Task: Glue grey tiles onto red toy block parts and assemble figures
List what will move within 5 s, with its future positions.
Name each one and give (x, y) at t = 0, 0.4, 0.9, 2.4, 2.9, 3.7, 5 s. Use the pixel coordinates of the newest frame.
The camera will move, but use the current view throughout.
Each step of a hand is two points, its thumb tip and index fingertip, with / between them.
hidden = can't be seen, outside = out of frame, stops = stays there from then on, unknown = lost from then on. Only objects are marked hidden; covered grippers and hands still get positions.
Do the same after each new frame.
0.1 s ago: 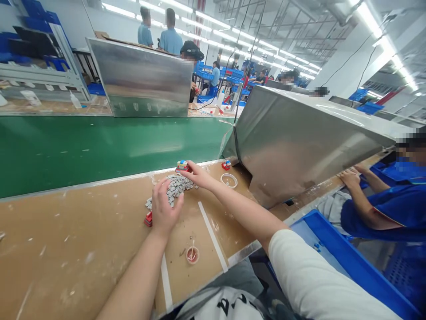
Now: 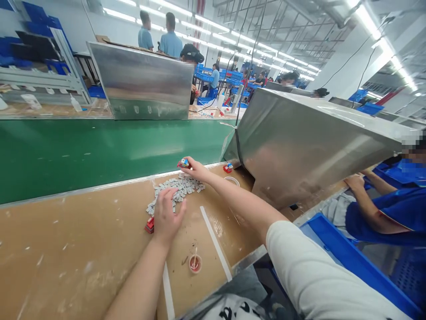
red toy vehicle with blue and yellow top: (185, 164) (176, 148) (242, 156) stops
red toy vehicle body: (150, 225) (150, 225) (150, 225) (185, 233) (191, 238) (183, 230) (182, 222)
thin glue applicator stick: (195, 258) (195, 258) (195, 258) (215, 228) (201, 231) (198, 247) (197, 255)
left hand: (183, 200)/(178, 188) (187, 204)/(189, 199) (143, 194)/(145, 190) (184, 218)/(185, 226) (189, 225)/(189, 234) (180, 218)/(180, 221) (181, 209)/(174, 209)
right hand: (181, 171)/(181, 164) (175, 154)/(178, 146) (187, 193)/(195, 199) (208, 226)/(217, 234) (198, 225)/(211, 234) (194, 240)/(209, 245) (201, 196)/(201, 200)

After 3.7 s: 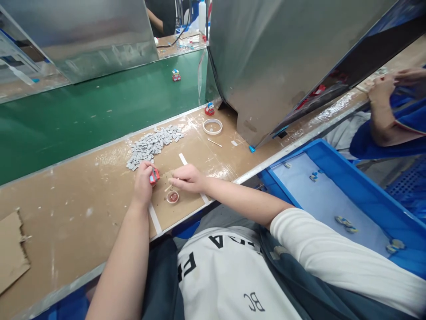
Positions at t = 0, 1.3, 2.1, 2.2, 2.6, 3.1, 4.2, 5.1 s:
red toy vehicle body: (154, 176) (150, 169) (152, 171) stops
small grey tile: hidden (177, 141) (154, 164) (154, 166) hidden hidden hidden (153, 171)
left hand: (152, 167)/(154, 170) (144, 158)/(146, 161) (145, 159)/(154, 163) (148, 161)/(156, 163) (148, 159)/(154, 166) (147, 162)/(154, 168) (147, 169)/(155, 170) (142, 165)/(153, 168)
right hand: (164, 182)/(182, 184) (175, 145)/(178, 150) (158, 167)/(154, 167) (158, 168)/(155, 167) (156, 171)/(153, 173) (155, 170)/(156, 172) (154, 178)/(163, 182) (155, 173)/(153, 173)

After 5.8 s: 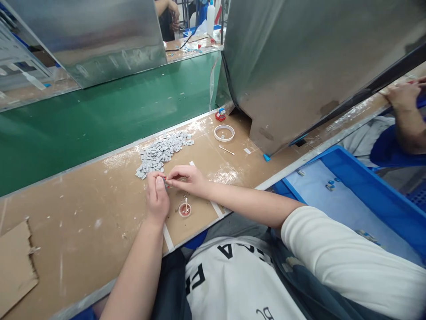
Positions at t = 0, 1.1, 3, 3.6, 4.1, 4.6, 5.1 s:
red toy vehicle body: (166, 182) (163, 182) (162, 181) (159, 181) (154, 173) (161, 170) (170, 173)
small grey tile: (166, 181) (164, 183) (162, 183) (158, 180) (150, 173) (157, 171) hidden
left hand: (158, 177)/(165, 178) (153, 175)/(165, 180) (152, 169)/(163, 179) (155, 168)/(158, 175) (145, 164)/(157, 164) (175, 175)/(163, 163) (181, 180)/(176, 166)
right hand: (166, 183)/(167, 183) (164, 187)/(168, 190) (165, 187)/(166, 188) (167, 175)/(173, 181) (179, 211)/(194, 200) (180, 206)/(192, 205) (177, 199)/(194, 194)

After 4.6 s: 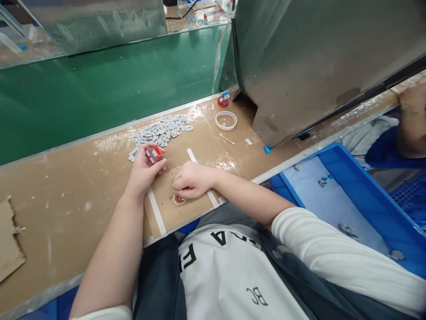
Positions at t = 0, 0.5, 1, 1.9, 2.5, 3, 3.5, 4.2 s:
red toy vehicle body: (154, 155) (164, 159) (168, 161) stops
thin glue applicator stick: (178, 192) (181, 188) (182, 161) (177, 154) (179, 189) (180, 161) (177, 153) (179, 154)
left hand: (169, 161)/(157, 147) (176, 167)/(171, 152) (176, 171)/(169, 154) (181, 169)/(174, 154) (179, 169)/(167, 155) stops
right hand: (174, 193)/(187, 193) (171, 187)/(189, 182) (177, 153)/(191, 161) (171, 150)/(186, 157) (172, 188)/(188, 185) (173, 157)/(189, 163) (173, 146)/(187, 155) (174, 151)/(188, 157)

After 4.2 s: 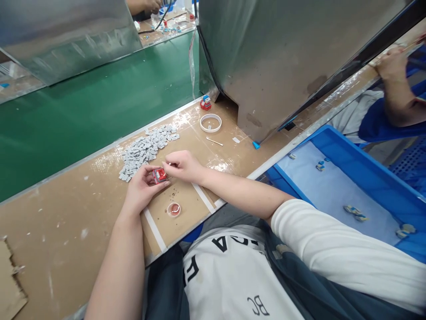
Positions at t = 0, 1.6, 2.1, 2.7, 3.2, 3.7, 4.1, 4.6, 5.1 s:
red toy vehicle body: (158, 175) (147, 169) (139, 175) (128, 169) (137, 168) (150, 170) (151, 172) stops
thin glue applicator stick: (167, 166) (173, 206) stops
grey, yellow and blue toy top piece: (292, 156) hidden hidden (216, 166) (155, 148) (156, 157) (155, 164) (157, 164) (154, 166)
left hand: (172, 184)/(159, 170) (158, 172)/(147, 161) (156, 175)/(143, 170) (145, 165)/(131, 162) (152, 166)/(141, 161) (158, 170)/(152, 158) (157, 174)/(154, 157) (163, 176)/(152, 155) (165, 175)/(149, 159)

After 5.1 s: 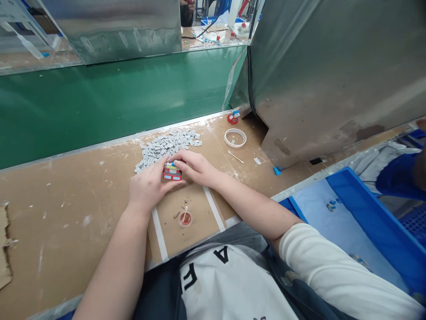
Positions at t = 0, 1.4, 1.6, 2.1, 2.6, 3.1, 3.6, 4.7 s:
red toy vehicle body: (172, 174) (171, 190) (171, 188) (173, 198) (174, 179) (176, 179) (171, 178) (173, 172)
grey, yellow and blue toy top piece: (172, 166) (170, 181) (171, 179) (172, 187) (174, 172) (176, 170) (171, 169) hidden
left hand: (182, 178)/(169, 159) (181, 202)/(164, 186) (179, 196)/(162, 190) (177, 206)/(164, 197) (171, 176)/(167, 186) (172, 171)/(167, 183) (165, 168)/(163, 182) (172, 168)/(175, 177)
right hand: (173, 164)/(168, 162) (170, 195)/(177, 180) (170, 193)/(179, 181) (168, 208)/(183, 189) (168, 183)/(187, 176) (170, 176)/(186, 175) (165, 175)/(180, 175) (169, 172)/(181, 172)

